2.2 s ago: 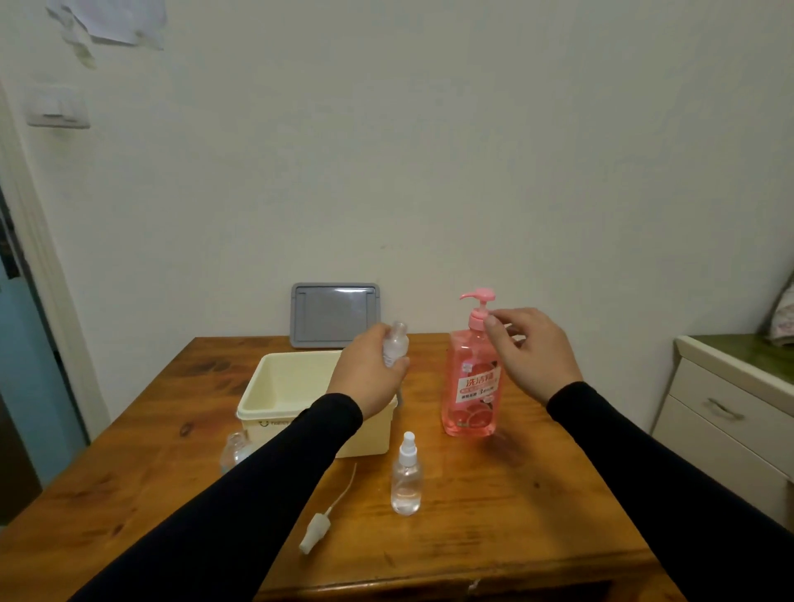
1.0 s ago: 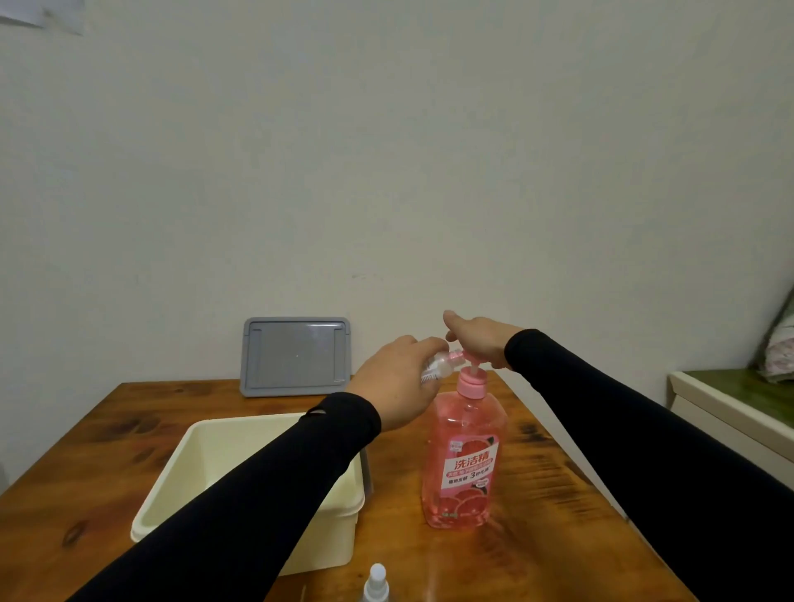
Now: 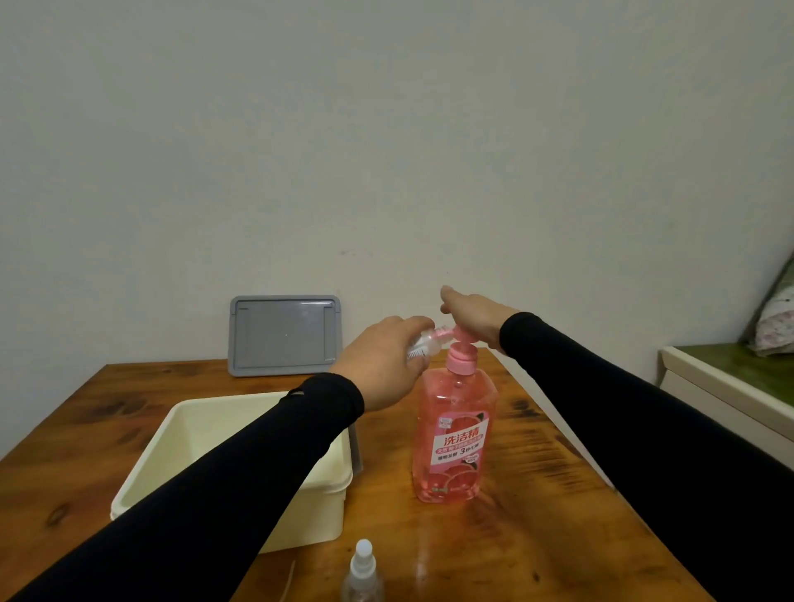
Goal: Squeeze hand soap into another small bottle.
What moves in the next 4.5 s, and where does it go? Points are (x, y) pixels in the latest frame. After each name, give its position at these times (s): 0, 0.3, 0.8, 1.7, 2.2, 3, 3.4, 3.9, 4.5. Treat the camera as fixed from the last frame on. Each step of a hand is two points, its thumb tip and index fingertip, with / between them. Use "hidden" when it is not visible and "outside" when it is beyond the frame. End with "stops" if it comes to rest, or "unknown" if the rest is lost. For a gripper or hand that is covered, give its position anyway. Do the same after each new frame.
right hand: (443, 286)/(444, 310) (445, 293)/(448, 315) (445, 299)/(444, 318) (442, 307)/(437, 322) (441, 315)/(439, 326) (443, 294)/(439, 310) (444, 300)/(438, 320) stops

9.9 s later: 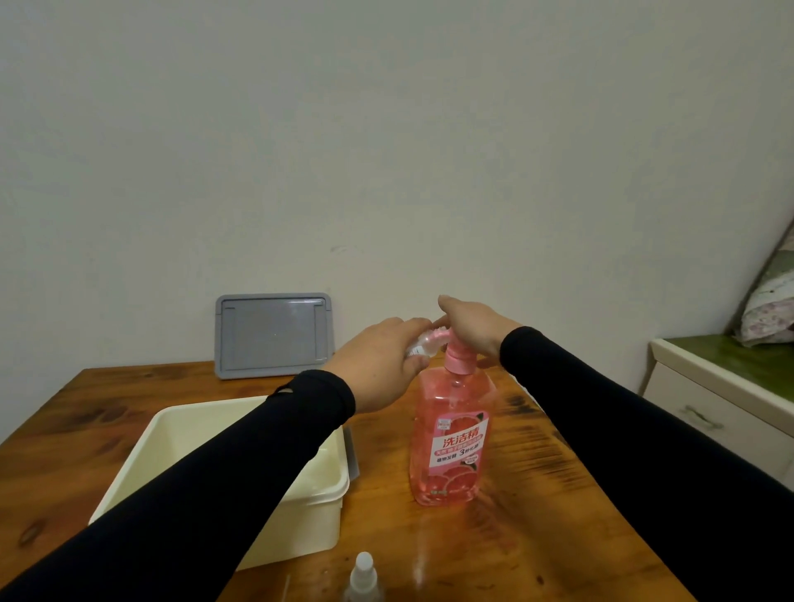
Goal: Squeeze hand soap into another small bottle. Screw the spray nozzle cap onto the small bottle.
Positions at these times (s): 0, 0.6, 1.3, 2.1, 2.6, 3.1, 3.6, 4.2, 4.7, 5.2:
small clear bottle with white and orange label: (419, 348) (418, 351) (417, 352) (417, 342) (419, 345) (418, 347) (418, 350) (417, 342) (398, 351) (356, 362)
left hand: (431, 347)/(433, 310) (431, 349)/(433, 314) (431, 352)/(433, 317) (432, 341)/(433, 306) (432, 343)/(434, 308) (432, 347)/(432, 310) (432, 349)/(432, 313) (432, 346)/(429, 316) (417, 354)/(409, 325) (380, 348)/(369, 324)
right hand: (441, 299)/(433, 323) (442, 301)/(433, 325) (443, 304)/(435, 328) (442, 286)/(429, 318) (442, 287)/(430, 319) (443, 294)/(431, 324) (447, 297)/(437, 324) (452, 273)/(439, 310) (450, 255)/(434, 292) (461, 253)/(441, 286)

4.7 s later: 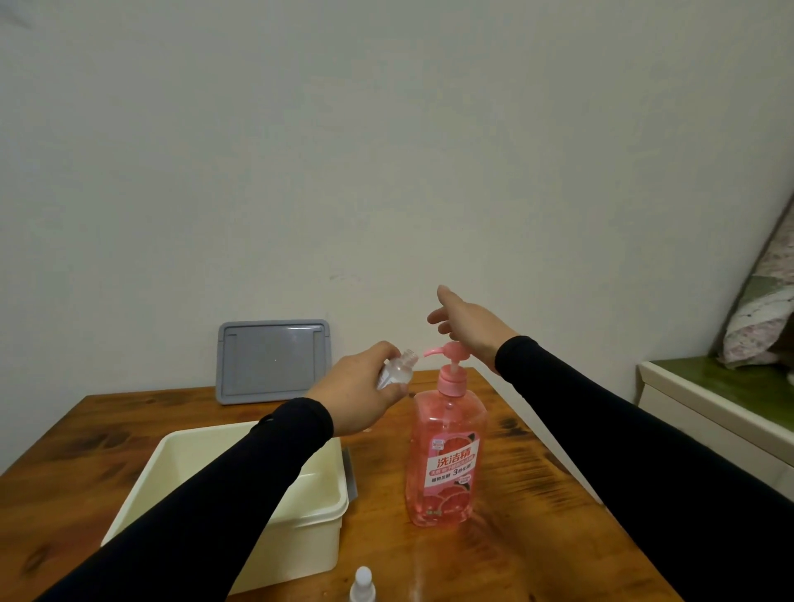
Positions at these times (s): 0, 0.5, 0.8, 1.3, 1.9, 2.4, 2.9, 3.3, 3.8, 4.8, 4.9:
small clear bottle with white and orange label: (393, 375) (355, 386) (321, 416) (214, 529) (147, 597) (145, 600) (181, 593) outside outside (254, 601) outside
white spray nozzle cap with dip tube: hidden outside outside outside outside outside (300, 439) (361, 360) (347, 382) (322, 442) (322, 445)
left hand: (411, 378)/(404, 350) (377, 372)/(367, 350) (342, 401)/(329, 365) (241, 505)/(224, 447) (175, 571)/(167, 510) (174, 571)/(168, 516) (209, 571)/(202, 508) (248, 592)/(238, 525) (271, 595)/(265, 525) (290, 572)/(282, 507) (290, 574)/(281, 511)
right hand: (441, 286)/(426, 318) (450, 286)/(433, 314) (458, 285)/(437, 307) (324, 496)/(327, 445) outside outside (245, 536)/(239, 488) (330, 414)/(331, 380) (314, 436)/(317, 403) (276, 522)/(272, 497) (269, 524)/(280, 501)

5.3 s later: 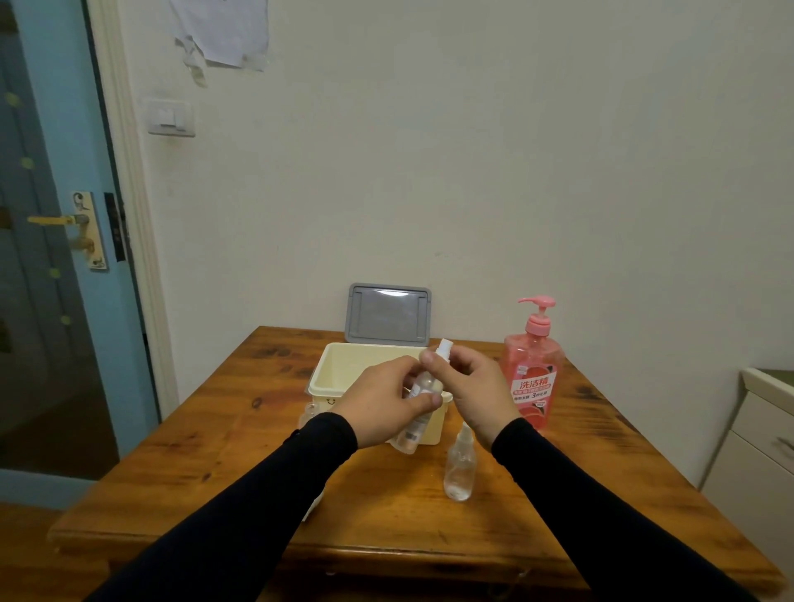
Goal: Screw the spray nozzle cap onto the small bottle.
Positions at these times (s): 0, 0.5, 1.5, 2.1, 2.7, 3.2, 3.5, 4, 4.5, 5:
white spray nozzle cap with dip tube: (442, 354) (437, 354) (436, 354) (433, 358) (431, 359) (431, 361) (430, 361) (429, 355) (429, 358) (420, 368)
left hand: (443, 389)/(433, 361) (438, 388)/(427, 367) (434, 383)/(426, 364) (433, 388)/(422, 370) (430, 387)/(420, 371) (430, 387)/(422, 373) (432, 392)/(421, 376) (425, 387)/(443, 391) (435, 395)/(440, 395) (429, 399)/(426, 391)
right hand: (424, 353)/(422, 358) (429, 356)/(423, 367) (425, 356)/(415, 360) (422, 360)/(422, 373) (427, 365)/(413, 374) (427, 360)/(410, 366) (419, 361)/(409, 375) (429, 360)/(410, 357) (420, 361)/(409, 366) (414, 370)/(406, 370)

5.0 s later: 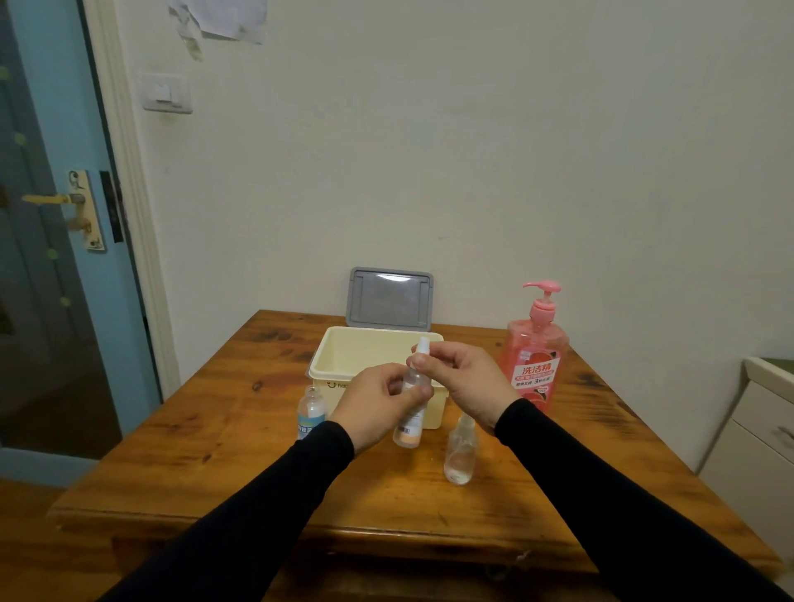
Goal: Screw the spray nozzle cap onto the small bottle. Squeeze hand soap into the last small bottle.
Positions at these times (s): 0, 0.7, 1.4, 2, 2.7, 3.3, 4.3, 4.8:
small clear bottle with white and orange label: (412, 408) (398, 439) stops
white spray nozzle cap with dip tube: (422, 351) (402, 400) (403, 403) (403, 403) (403, 403) (403, 403) hidden hidden
small clear bottle with blue label: (311, 418) (311, 418) (311, 418) (308, 429) (320, 375) (463, 279) (526, 262) (527, 272)
left hand: (430, 384)/(428, 376) (416, 428)/(404, 412) (380, 385)/(375, 356) (331, 423)/(316, 396) (334, 372)/(320, 349) (450, 311)/(438, 283) (518, 301)/(524, 271) (526, 304)/(526, 280)
right hand: (415, 353)/(407, 354) (436, 386)/(448, 342) (427, 392)/(441, 344) (419, 394)/(432, 349) (432, 378)/(444, 334) (517, 284)/(528, 263) (534, 254)/(530, 287) (530, 275)/(521, 295)

